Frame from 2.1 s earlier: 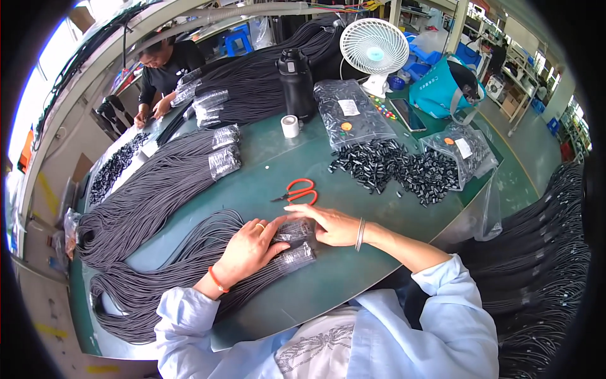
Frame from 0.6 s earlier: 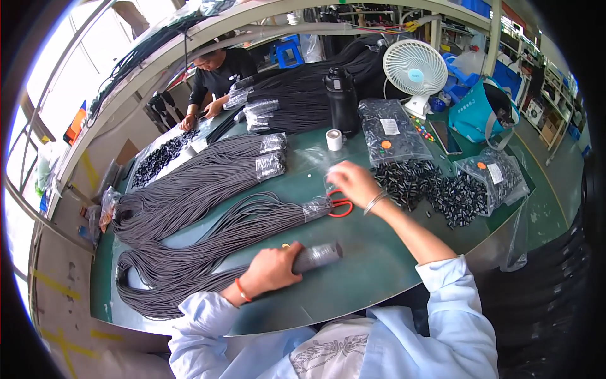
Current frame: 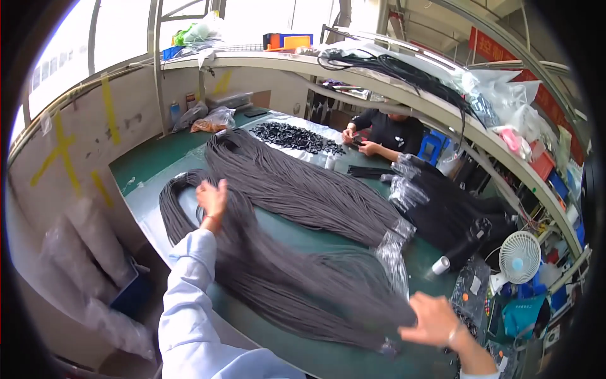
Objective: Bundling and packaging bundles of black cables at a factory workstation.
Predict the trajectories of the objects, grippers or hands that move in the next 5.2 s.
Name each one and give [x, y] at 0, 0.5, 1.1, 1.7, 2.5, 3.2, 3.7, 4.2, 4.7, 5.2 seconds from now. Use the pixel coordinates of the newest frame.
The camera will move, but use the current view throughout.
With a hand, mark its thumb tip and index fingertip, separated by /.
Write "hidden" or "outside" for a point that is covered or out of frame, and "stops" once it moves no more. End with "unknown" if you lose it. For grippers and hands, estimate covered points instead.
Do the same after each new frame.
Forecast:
long bundle of black cables: [270, 275] [256, 285] [284, 261] [310, 257] [301, 236] [321, 279] [325, 277] [323, 277] [365, 308] [359, 308]
clear plastic wrap: [394, 265] [371, 342] [376, 317] [435, 308] [422, 305] [438, 369] [399, 337] [362, 340] hidden hidden
left hand: [224, 182]/[206, 183] [201, 158]/[207, 164] [153, 180]/[155, 180] [356, 335]/[391, 302] [376, 298]/[390, 278] [361, 346]/[378, 329] [376, 333]/[392, 317] [377, 324]/[391, 309] [361, 323]/[376, 306] [353, 320]/[369, 298]
right hand: [403, 333]/[415, 311] outside/[369, 364] [363, 347]/[386, 332] [460, 319]/[447, 330] [438, 298]/[442, 299] [490, 372]/[487, 373] [394, 343]/[410, 327] [355, 336]/[347, 338] unknown

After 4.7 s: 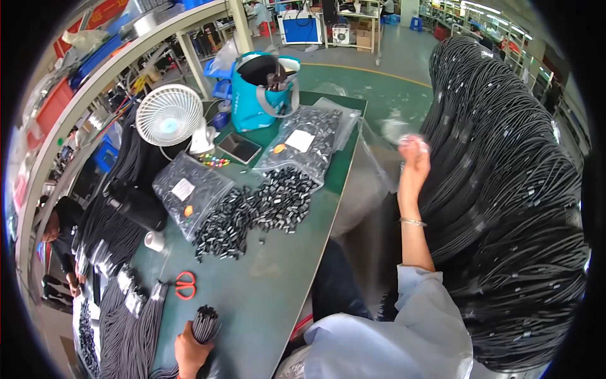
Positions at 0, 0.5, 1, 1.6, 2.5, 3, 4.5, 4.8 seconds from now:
long bundle of black cables: [194, 341] [197, 342] outside outside outside outside outside outside
left hand: [210, 344]/[193, 327] [209, 348]/[188, 328] [217, 339]/[205, 322] [231, 341]/[211, 329] outside outside outside outside
right hand: [410, 145]/[407, 138] [383, 193]/[389, 192] [354, 131]/[353, 121] [234, 316]/[211, 313] [199, 353]/[198, 334] [231, 332]/[226, 308] [281, 335]/[259, 306] [280, 332]/[249, 286]

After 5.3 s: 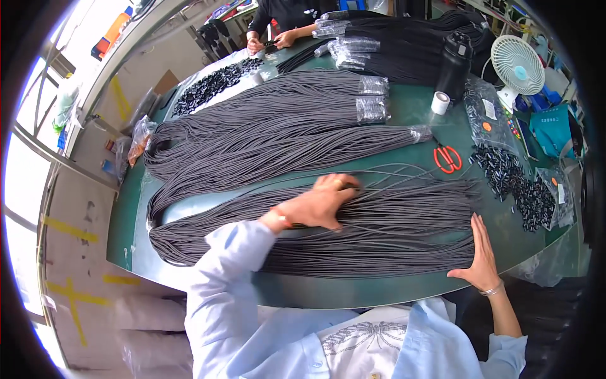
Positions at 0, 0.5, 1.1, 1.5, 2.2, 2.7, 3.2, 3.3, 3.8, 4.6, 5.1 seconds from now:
long bundle of black cables: [303, 232] [343, 222] [366, 232] [319, 208] [328, 219] [307, 227] [323, 217] [323, 220] [323, 225] [357, 235] [358, 232]
left hand: [338, 229]/[355, 197] [427, 217]/[440, 197] [378, 223]/[395, 197] [170, 232]/[167, 222] [169, 227]/[164, 217] [165, 232]/[165, 219] [161, 226]/[159, 220] [160, 226]/[159, 218] [179, 238]/[178, 221] [443, 225]/[453, 178] [423, 216]/[433, 168]
right hand: [446, 279]/[476, 217] [445, 275]/[483, 216] [390, 297]/[398, 248] [348, 247]/[358, 216] [481, 207]/[503, 186] [382, 216]/[392, 209] [310, 275]/[295, 247] [363, 274]/[356, 251] [462, 271]/[482, 247] [411, 280]/[426, 251] [413, 245]/[416, 237]

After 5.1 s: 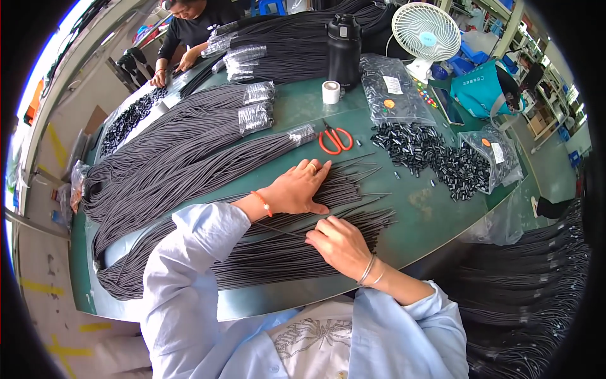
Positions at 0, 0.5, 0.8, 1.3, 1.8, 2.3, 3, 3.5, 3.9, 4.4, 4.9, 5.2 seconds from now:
long bundle of black cables: [256, 242] [266, 244] [262, 258] [261, 255] [238, 235] [285, 220] [300, 227] [309, 216] stops
small black cable sleeve: hidden hidden hidden hidden hidden hidden hidden hidden hidden hidden [411, 173] [366, 192]
left hand: [325, 212]/[328, 161] [318, 202]/[328, 165] [296, 159]/[303, 133] [327, 276]/[334, 207] [303, 205]/[301, 185] [359, 203]/[351, 209] [352, 208]/[352, 199] [357, 195]/[354, 193] [360, 199]/[356, 195] [358, 192]/[353, 189] [357, 196]/[354, 196] [359, 200]/[356, 197]
right hand: [314, 244]/[315, 236] [328, 265]/[337, 209] [332, 275]/[335, 221] [359, 156]/[354, 148] [431, 166]/[429, 163] [429, 188]/[426, 179] [368, 199]/[365, 195] [352, 224]/[350, 222] [385, 194]/[385, 189] [346, 228]/[344, 222] [414, 178]/[415, 171] [373, 194]/[371, 189]

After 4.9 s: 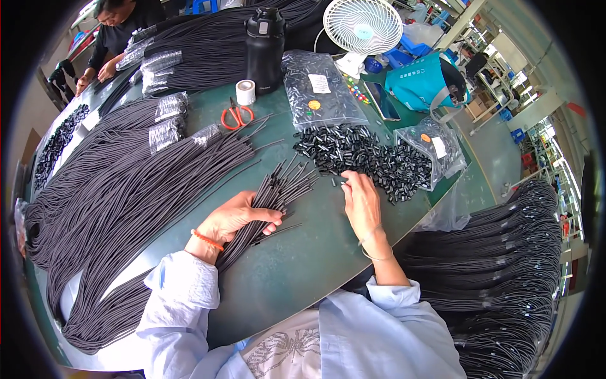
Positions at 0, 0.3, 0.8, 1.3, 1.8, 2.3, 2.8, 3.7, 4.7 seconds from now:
small black cable sleeve: [342, 180] [293, 209] [256, 241] hidden hidden hidden hidden hidden hidden
left hand: [282, 217]/[280, 217] [284, 222]/[281, 217] [275, 210]/[274, 202] [279, 215]/[277, 207] [277, 207]/[273, 200] [278, 213]/[277, 208] [281, 216]/[279, 208] [277, 212]/[284, 211] [280, 220]/[277, 211]
right hand: [346, 185]/[347, 177] [301, 210]/[298, 205] [270, 262]/[268, 258] [298, 199]/[296, 192] [270, 254]/[264, 253] [304, 188]/[302, 185] [295, 198]/[297, 195] [327, 180]/[330, 178] [284, 239]/[279, 236]

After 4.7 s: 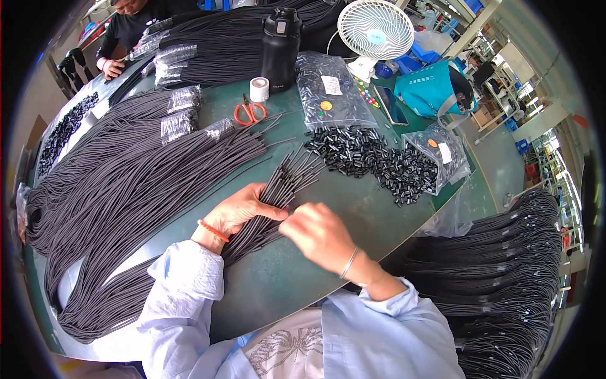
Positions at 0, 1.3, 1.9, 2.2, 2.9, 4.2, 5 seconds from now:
left hand: [289, 216]/[287, 207] [293, 213]/[287, 209] [292, 211]/[288, 206] [293, 214]/[290, 209] [290, 208]/[285, 207] [287, 199]/[286, 202] [290, 209]/[288, 208]
right hand: [292, 235]/[287, 231] [281, 255]/[283, 253] [320, 194]/[318, 190] [299, 210]/[296, 208] [341, 186]/[333, 173] [305, 214]/[300, 210] [307, 210]/[305, 207]

